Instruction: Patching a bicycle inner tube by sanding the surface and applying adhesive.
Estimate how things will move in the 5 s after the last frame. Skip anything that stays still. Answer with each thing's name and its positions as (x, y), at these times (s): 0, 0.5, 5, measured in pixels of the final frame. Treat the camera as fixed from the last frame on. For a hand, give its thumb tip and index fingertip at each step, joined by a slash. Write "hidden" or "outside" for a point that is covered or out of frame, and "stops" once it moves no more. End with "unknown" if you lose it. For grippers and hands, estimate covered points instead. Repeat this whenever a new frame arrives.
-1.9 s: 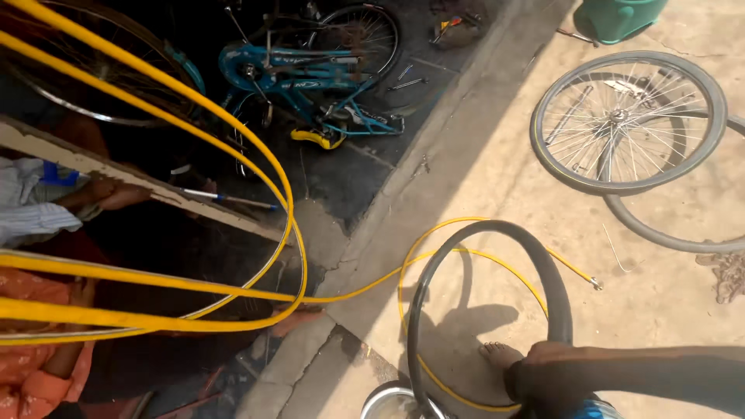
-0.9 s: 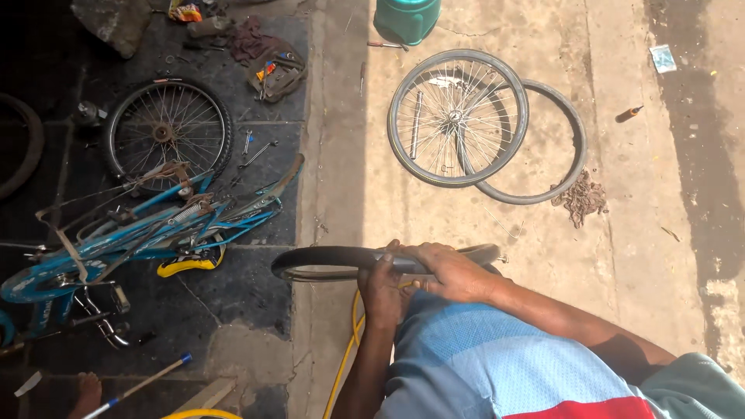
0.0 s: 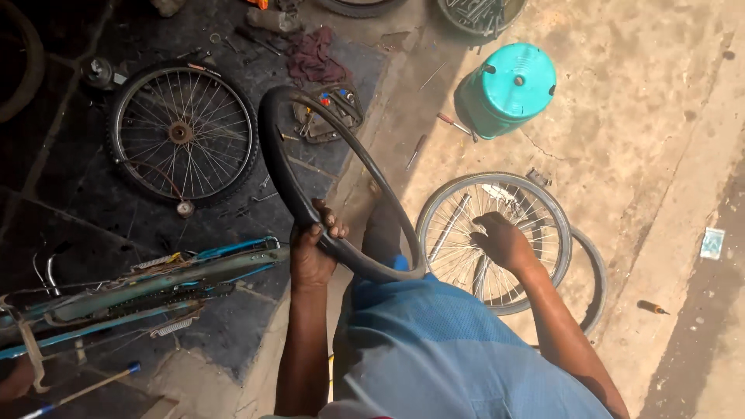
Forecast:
black bicycle inner tube: (297, 204) (212, 18) (280, 78)
left hand: (318, 227)/(320, 200) (234, 26)/(238, 20) (352, 80)/(333, 80)
right hand: (473, 233)/(476, 220) (506, 157)/(501, 155) (310, 95)/(312, 97)

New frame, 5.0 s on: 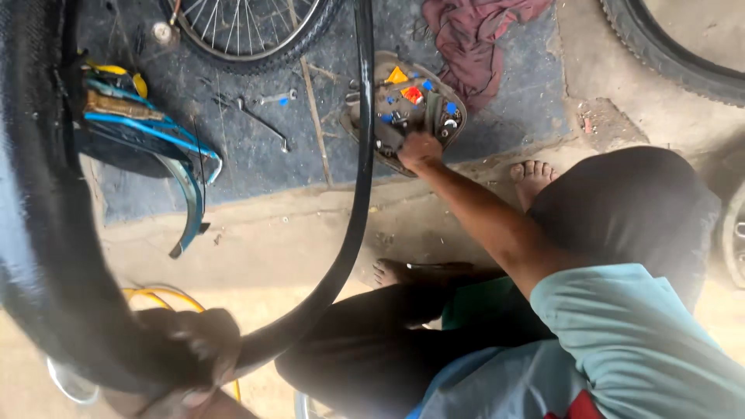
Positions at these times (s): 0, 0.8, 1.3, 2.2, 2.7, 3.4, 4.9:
black bicycle inner tube: (70, 291) (243, 313) (240, 264) (280, 347) (284, 351) (325, 312) (295, 382)
sanding block with sandpaper: (390, 137) (408, 146) (426, 124) (395, 300) (366, 303) (402, 308) (259, 347)
left hand: outside (224, 348)/(273, 296) (255, 290)/(253, 264) (313, 381)/(280, 317) (322, 393)/(290, 307) (367, 344)/(328, 283) outside/(305, 345)
right hand: (404, 151)/(409, 151) (432, 152)/(439, 142) (435, 137)/(437, 126) (419, 340)/(385, 281) (398, 340)/(374, 303) (412, 280)/(407, 269) (248, 418)/(205, 339)

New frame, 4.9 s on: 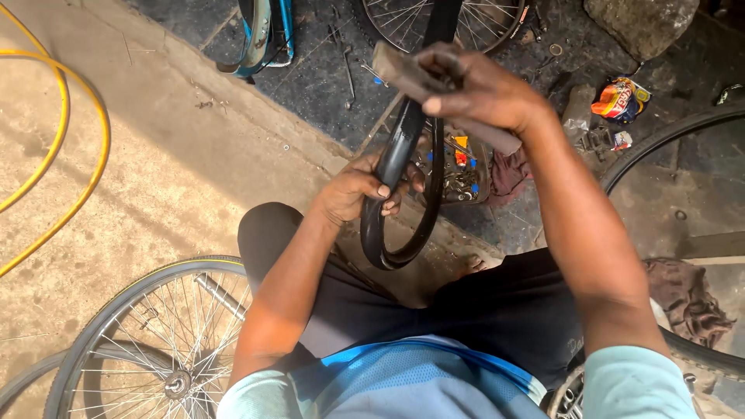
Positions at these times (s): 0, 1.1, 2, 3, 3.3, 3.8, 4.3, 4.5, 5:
black bicycle inner tube: (398, 151) (426, 184) (389, 171) (397, 161) (408, 175) (396, 168) (393, 176) (398, 174) (404, 164)
sanding block with sandpaper: (436, 99) (455, 123) (393, 236) (426, 225) (474, 162) (430, 226) (485, 198) (445, 220) (422, 239)
left hand: (380, 194)/(418, 141) (419, 219)/(427, 201) (396, 209)/(401, 180) (404, 201)/(406, 174) (413, 204)/(408, 181) (404, 208)/(403, 184) (406, 208)/(402, 179) (409, 210)/(408, 180) (403, 202)/(408, 177)
right hand: (430, 111)/(416, 62) (463, 99)/(442, 92) (396, 262)/(395, 209) (431, 195)/(464, 152) (460, 149)/(502, 113) (427, 200)/(462, 157) (482, 169)/(504, 144) (430, 210)/(463, 162) (424, 211)/(445, 166)

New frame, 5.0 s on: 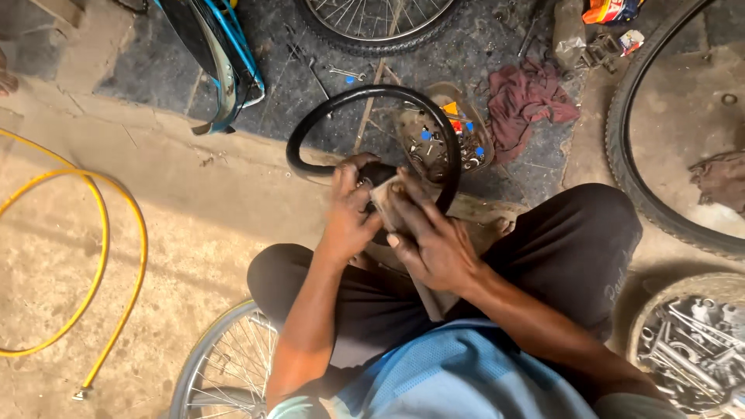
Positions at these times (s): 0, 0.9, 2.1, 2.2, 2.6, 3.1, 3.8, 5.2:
black bicycle inner tube: (375, 175) (371, 183) (386, 189) (400, 201) (395, 202) (389, 191) (385, 195) (382, 186)
sanding block with sandpaper: (412, 244) (398, 182) (412, 187) (438, 125) (429, 126) (453, 147) (411, 117) (426, 255)
left hand: (387, 212)/(383, 186) (390, 221)/(385, 198) (400, 228)/(396, 211) (407, 227)/(399, 212) (405, 227)/(399, 204) (402, 214)/(391, 187) (398, 219)/(393, 200) (391, 220)/(388, 206)
right hand: (405, 216)/(410, 165) (394, 165)/(405, 121) (410, 168)/(419, 129) (429, 118)/(445, 83) (418, 123)/(438, 82) (433, 146)/(453, 101) (411, 112)/(432, 70) (420, 213)/(425, 170)

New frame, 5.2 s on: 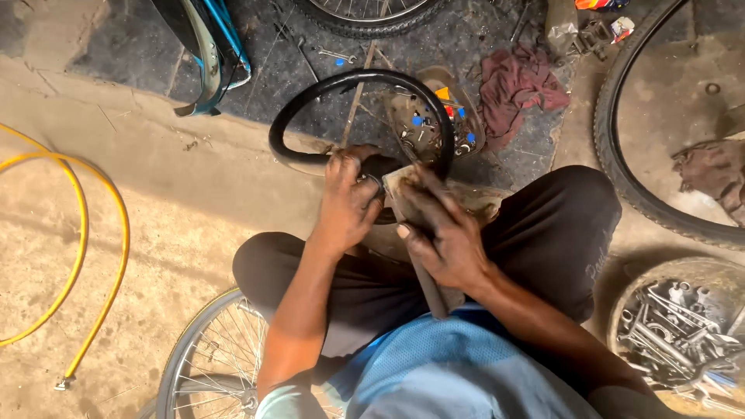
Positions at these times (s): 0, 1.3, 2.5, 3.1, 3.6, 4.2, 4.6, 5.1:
black bicycle inner tube: (377, 168) (391, 181) (380, 179) (375, 189) (373, 189) (329, 205) (321, 224) (324, 249)
sanding block with sandpaper: (421, 239) (426, 201) (450, 144) (448, 236) (445, 210) (409, 209) (398, 211) (391, 226)
left hand: (386, 203)/(383, 189) (397, 216)/(394, 202) (394, 204)/(384, 182) (396, 219)/(380, 195) (389, 225)/(379, 201) (342, 245)/(326, 212) (345, 268)/(333, 224) (350, 289)/(343, 262)
right hand: (416, 195)/(422, 151) (406, 170)/(413, 136) (426, 132)/(443, 87) (429, 195)/(411, 176) (432, 168)/(387, 173) (384, 179)/(364, 151) (360, 199)/(332, 136) (355, 200)/(342, 173)

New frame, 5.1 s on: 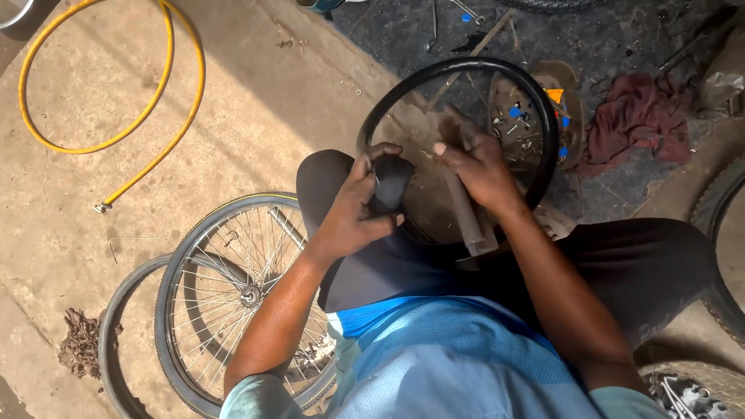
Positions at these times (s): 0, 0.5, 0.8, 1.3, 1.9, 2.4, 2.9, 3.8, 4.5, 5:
black bicycle inner tube: (391, 180) (424, 175) (413, 163) (422, 170) (424, 152) (408, 136) (412, 157) (425, 189) (353, 201) (381, 186)
sanding block with sandpaper: (462, 189) (477, 100) (448, 120) (480, 99) (457, 233) (441, 204) (449, 113) (473, 109) (446, 244) (427, 259)
left hand: (399, 228)/(404, 200) (432, 209)/(430, 182) (421, 207)/(430, 177) (427, 204)/(436, 168) (424, 203)/(438, 166) (419, 207)/(439, 172) (419, 200)/(436, 168) (431, 225)/(437, 201) (385, 223)/(366, 203) (401, 251)/(396, 229)
right hand: (443, 146)/(437, 114) (468, 64)/(490, 36) (451, 92)/(469, 59) (481, 64)/(509, 32) (458, 172)/(480, 128) (426, 151)/(449, 107) (441, 95)/(466, 56) (466, 73)/(493, 38) (443, 211)/(424, 194) (404, 242)/(412, 190)

